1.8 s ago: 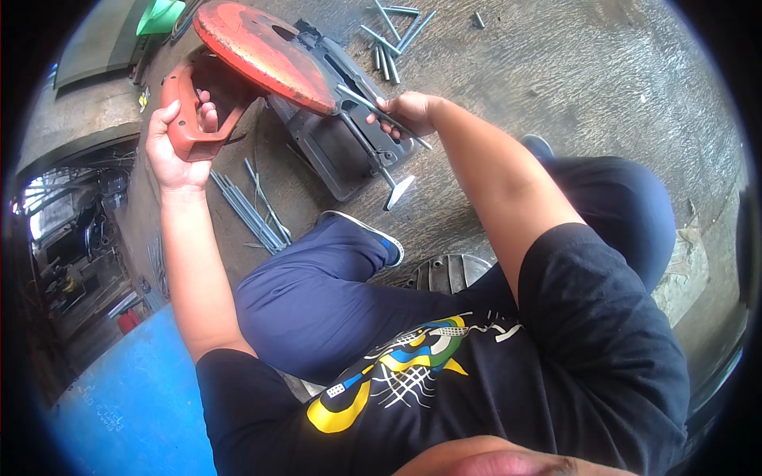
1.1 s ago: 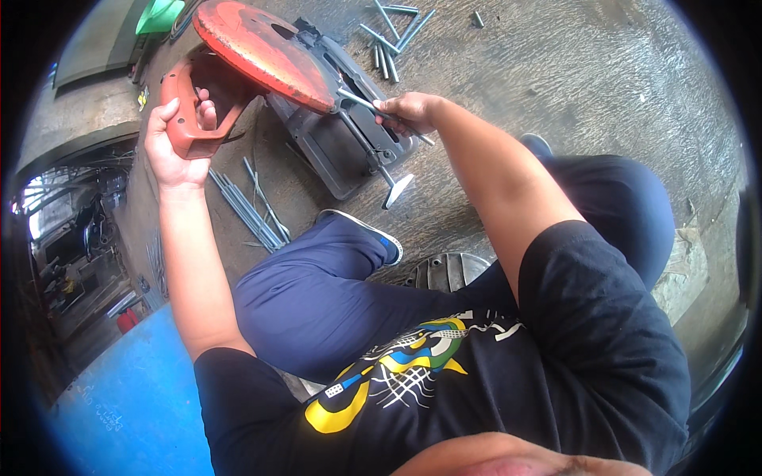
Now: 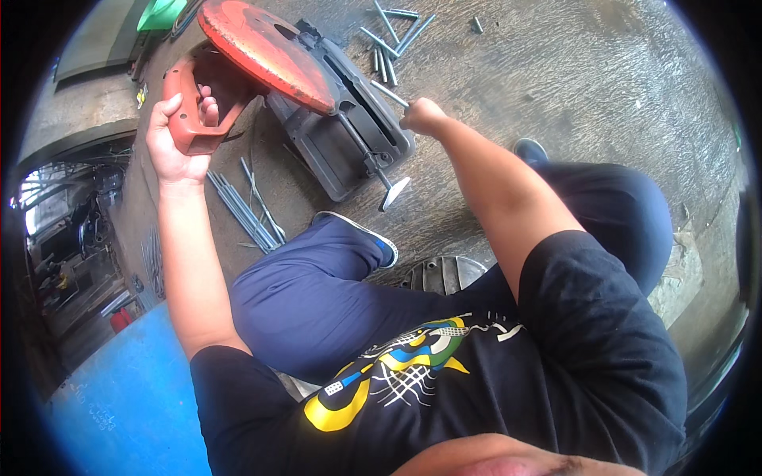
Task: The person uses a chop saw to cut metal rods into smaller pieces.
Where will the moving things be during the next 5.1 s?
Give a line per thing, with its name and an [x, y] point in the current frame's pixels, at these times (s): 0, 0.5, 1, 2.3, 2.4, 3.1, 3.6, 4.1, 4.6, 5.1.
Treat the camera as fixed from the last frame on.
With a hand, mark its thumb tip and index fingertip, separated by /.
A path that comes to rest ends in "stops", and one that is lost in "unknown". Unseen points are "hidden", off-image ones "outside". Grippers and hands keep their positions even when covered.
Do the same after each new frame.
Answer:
silver threaded metal rod: [407, 106] [382, 113] [380, 116] [378, 111] [378, 111] [384, 107] [380, 113] [384, 106] [377, 105] [386, 84]
right hand: [397, 124]/[409, 122] [378, 130]/[386, 129] [382, 129]/[381, 129] [388, 124]/[382, 114] [388, 124]/[382, 115] [390, 122]/[382, 104] [383, 106]/[384, 109] [384, 103]/[383, 119] [371, 101]/[374, 115] [381, 82]/[387, 85]

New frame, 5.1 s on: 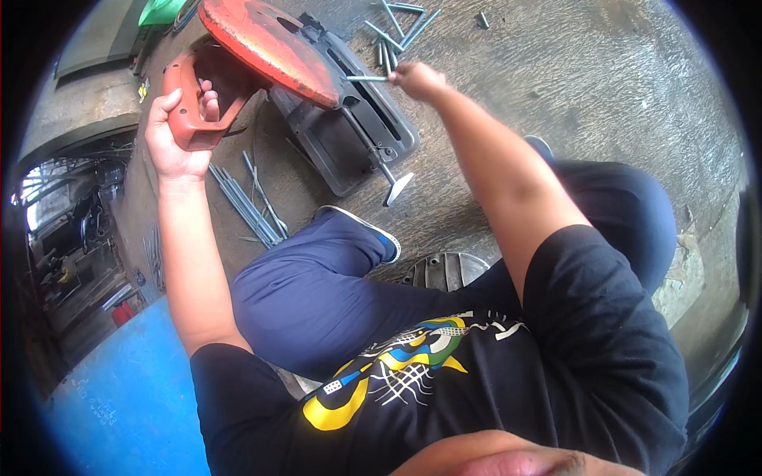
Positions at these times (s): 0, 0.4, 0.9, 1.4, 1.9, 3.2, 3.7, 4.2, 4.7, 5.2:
silver threaded metal rod: [391, 79] [367, 65] [367, 64] [368, 65] [367, 67] outside [109, 141] [93, 238] [103, 258] [107, 277]
red chop saw: [294, 89] [295, 89] [296, 87] [298, 87] [295, 88] [279, 90] [110, 308] stops
left hand: [174, 95]/[199, 74] [175, 96]/[199, 74] [173, 97]/[198, 75] [172, 98]/[196, 77] [172, 97]/[197, 75] [183, 84]/[204, 79] [102, 168]/[105, 116] [89, 288]/[87, 243] [115, 303]/[101, 274] [116, 320]/[100, 296]
right hand: [386, 77]/[391, 80] [374, 57]/[381, 55] [371, 57]/[379, 54] [374, 58]/[379, 56] [374, 58]/[379, 55] outside/[284, 1] [104, 118]/[117, 164] [104, 193]/[126, 250] [107, 226]/[146, 278] [116, 237]/[147, 294]

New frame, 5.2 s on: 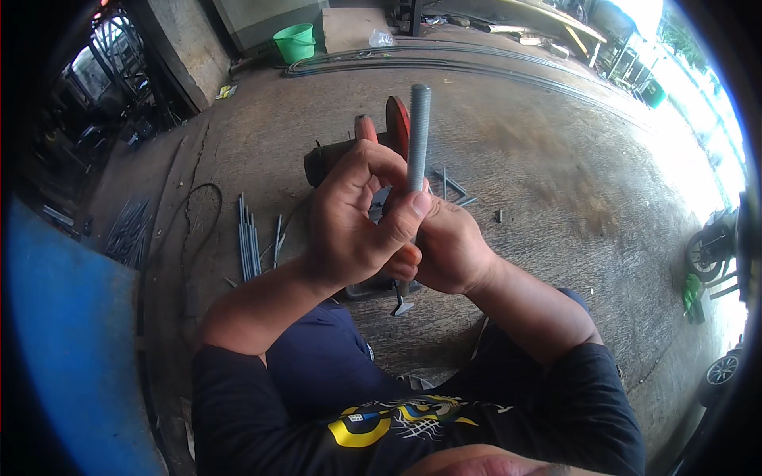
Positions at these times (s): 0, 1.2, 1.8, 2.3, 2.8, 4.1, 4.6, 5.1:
silver threaded metal rod: [414, 181] [389, 188] [390, 198] [397, 198] [377, 177] [363, 192] [335, 214] [308, 198]
left hand: [420, 199]/[414, 181] [368, 188]/[400, 184] [366, 199]/[395, 202] [383, 206]/[401, 194] [370, 172]/[380, 171] [348, 160]/[361, 164] [313, 160]/[324, 169] [293, 160]/[293, 168]
right hand: [420, 177]/[381, 214] [401, 208]/[378, 222] [389, 227]/[364, 204] [402, 214]/[364, 200] [390, 182]/[364, 201] [365, 168]/[341, 157] [328, 197]/[317, 198] [298, 196]/[293, 197]

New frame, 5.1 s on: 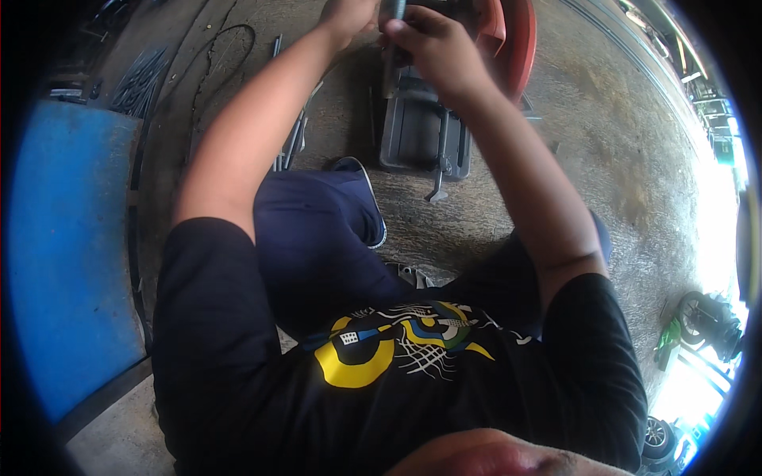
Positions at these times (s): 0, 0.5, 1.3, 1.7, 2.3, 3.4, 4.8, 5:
silver threaded metal rod: [393, 33] [377, 51] [362, 61] outside [516, 19] [493, 16] [523, 35] [532, 32]
dull threaded metal rod: hidden hidden [340, 81] outside outside outside outside outside
left hand: outside/[368, 7] [375, 98]/[372, 101] [345, 82]/[344, 85] outside outside outside outside outside
right hand: [382, 26]/[372, 28] [374, 64]/[376, 61] [365, 76]/[371, 72] outside [503, 39]/[504, 26] [465, 48]/[471, 32] [542, 18]/[513, 7] [549, 15]/[519, 3]

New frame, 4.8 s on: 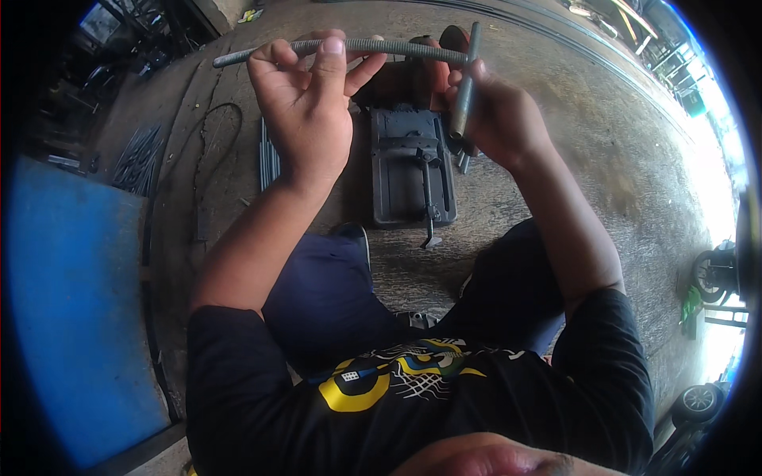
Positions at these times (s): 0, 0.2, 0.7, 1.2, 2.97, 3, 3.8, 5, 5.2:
silver threaded metal rod: [466, 86] [471, 82] [442, 84] [433, 87] [424, 93] [423, 94] [411, 100] stops
dull threaded metal rod: [339, 46] [339, 44] [321, 61] [360, 72] [392, 92] [390, 91] [400, 99] stops
left hand: [336, 45]/[299, 50] [328, 45]/[294, 50] [318, 57]/[296, 43] [337, 65]/[353, 39] [400, 97]/[407, 88] [398, 96]/[406, 86] [409, 101]/[408, 92] stops
right hand: [478, 64]/[453, 63] [482, 61]/[456, 58] [441, 107]/[427, 97] [430, 121]/[421, 107] [418, 121]/[421, 104] [417, 122]/[419, 104] [413, 119]/[409, 105] stops

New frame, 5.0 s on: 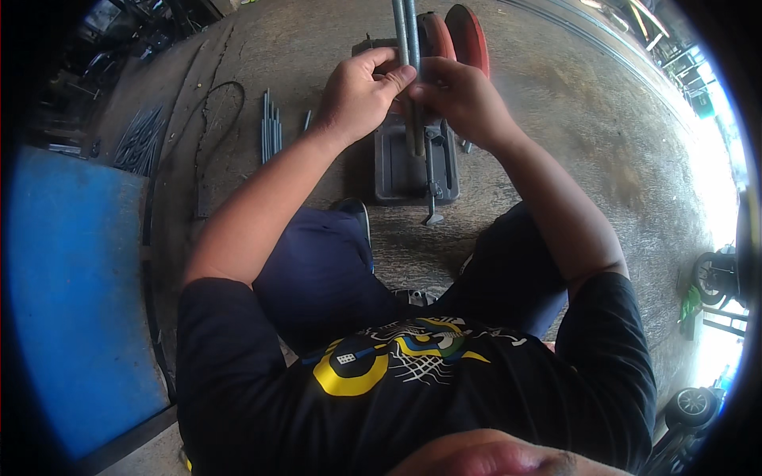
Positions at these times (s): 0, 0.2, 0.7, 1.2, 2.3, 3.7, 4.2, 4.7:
silver threaded metal rod: [414, 71] [414, 71] [409, 80] [409, 82] [408, 82] [394, 101] [360, 134] [392, 129]
dull threaded metal rod: [405, 71] [404, 71] [400, 80] [400, 82] [399, 83] [384, 106] [351, 133] [385, 129]
left hand: [411, 70]/[413, 65] [410, 70]/[412, 66] [406, 73]/[410, 75] [406, 73]/[409, 75] [407, 75]/[407, 74] [392, 101]/[399, 95] [359, 133]/[358, 135] [359, 131]/[361, 134]
right hand: [415, 91]/[413, 78] [414, 90]/[411, 77] [407, 95]/[406, 86] [407, 95]/[405, 85] [405, 98]/[404, 87] [401, 101]/[402, 100] [360, 115]/[359, 127] [413, 119]/[409, 121]

